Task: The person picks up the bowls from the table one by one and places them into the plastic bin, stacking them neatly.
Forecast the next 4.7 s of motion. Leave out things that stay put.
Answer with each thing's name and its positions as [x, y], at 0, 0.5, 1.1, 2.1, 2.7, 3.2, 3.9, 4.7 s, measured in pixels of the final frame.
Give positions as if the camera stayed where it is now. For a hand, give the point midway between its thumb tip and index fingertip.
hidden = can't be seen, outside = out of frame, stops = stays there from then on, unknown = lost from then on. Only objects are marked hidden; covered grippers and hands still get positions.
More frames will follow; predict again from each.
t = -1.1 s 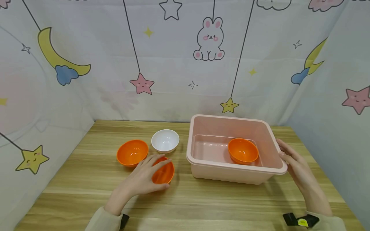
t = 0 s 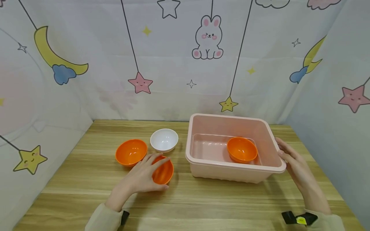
orange plastic bowl: [159, 172] [159, 171] [160, 171] [161, 169] [161, 167] [163, 165] [163, 162] [164, 158]
left hand: [167, 171] [167, 170] [167, 169] [168, 167] [169, 165] [171, 163] [170, 161] [171, 157]

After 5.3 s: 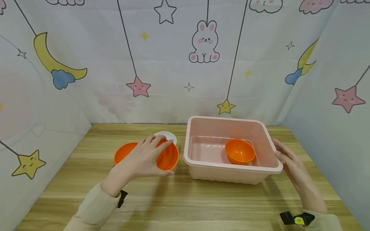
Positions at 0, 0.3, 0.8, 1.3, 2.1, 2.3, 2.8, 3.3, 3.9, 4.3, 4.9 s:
orange plastic bowl: [163, 157] [164, 155] [167, 151] [169, 147] [176, 141] [178, 140] [179, 137] [182, 134] [186, 131] [190, 130] [196, 129]
left hand: [170, 158] [171, 157] [174, 151] [176, 148] [183, 142] [184, 140] [186, 138] [188, 136] [193, 134] [196, 133] [201, 131]

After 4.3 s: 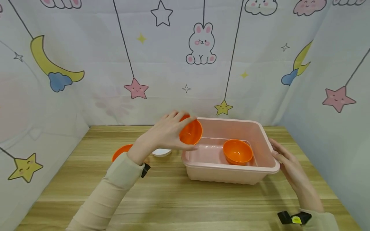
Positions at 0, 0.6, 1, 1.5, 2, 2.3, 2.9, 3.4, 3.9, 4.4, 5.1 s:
orange plastic bowl: [187, 131] [193, 130] [198, 128] [203, 127] [207, 126] [211, 125] [218, 126] [223, 127] [227, 127] [231, 129] [237, 133]
left hand: [193, 133] [199, 132] [204, 131] [208, 130] [212, 127] [215, 126] [222, 128] [228, 128] [231, 128] [235, 131] [242, 135]

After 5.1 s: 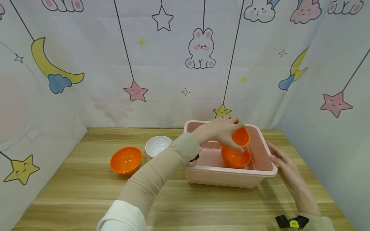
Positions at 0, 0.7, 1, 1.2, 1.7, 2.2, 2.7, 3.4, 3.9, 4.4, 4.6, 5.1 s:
orange plastic bowl: [236, 136] [239, 138] [242, 139] [243, 140] [241, 143] [241, 145] [239, 148] [237, 152] [239, 153] stops
left hand: [240, 138] [244, 140] [246, 141] [247, 143] [246, 144] [246, 146] unknown

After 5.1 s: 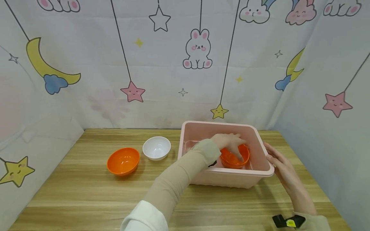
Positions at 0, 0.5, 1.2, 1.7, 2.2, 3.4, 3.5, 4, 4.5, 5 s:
left hand: [241, 152] [237, 148] [235, 145] [234, 143] [235, 145] [230, 146] [229, 146] [224, 148] [219, 147] [217, 144]

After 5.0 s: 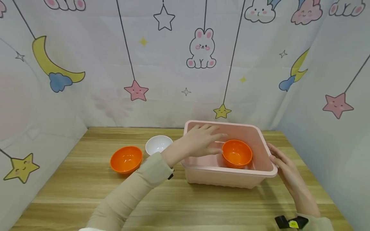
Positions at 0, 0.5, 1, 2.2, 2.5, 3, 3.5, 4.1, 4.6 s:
left hand: [220, 144] [214, 140] [204, 136] [181, 133] [178, 134] [174, 136] [172, 139] [170, 141] [169, 142]

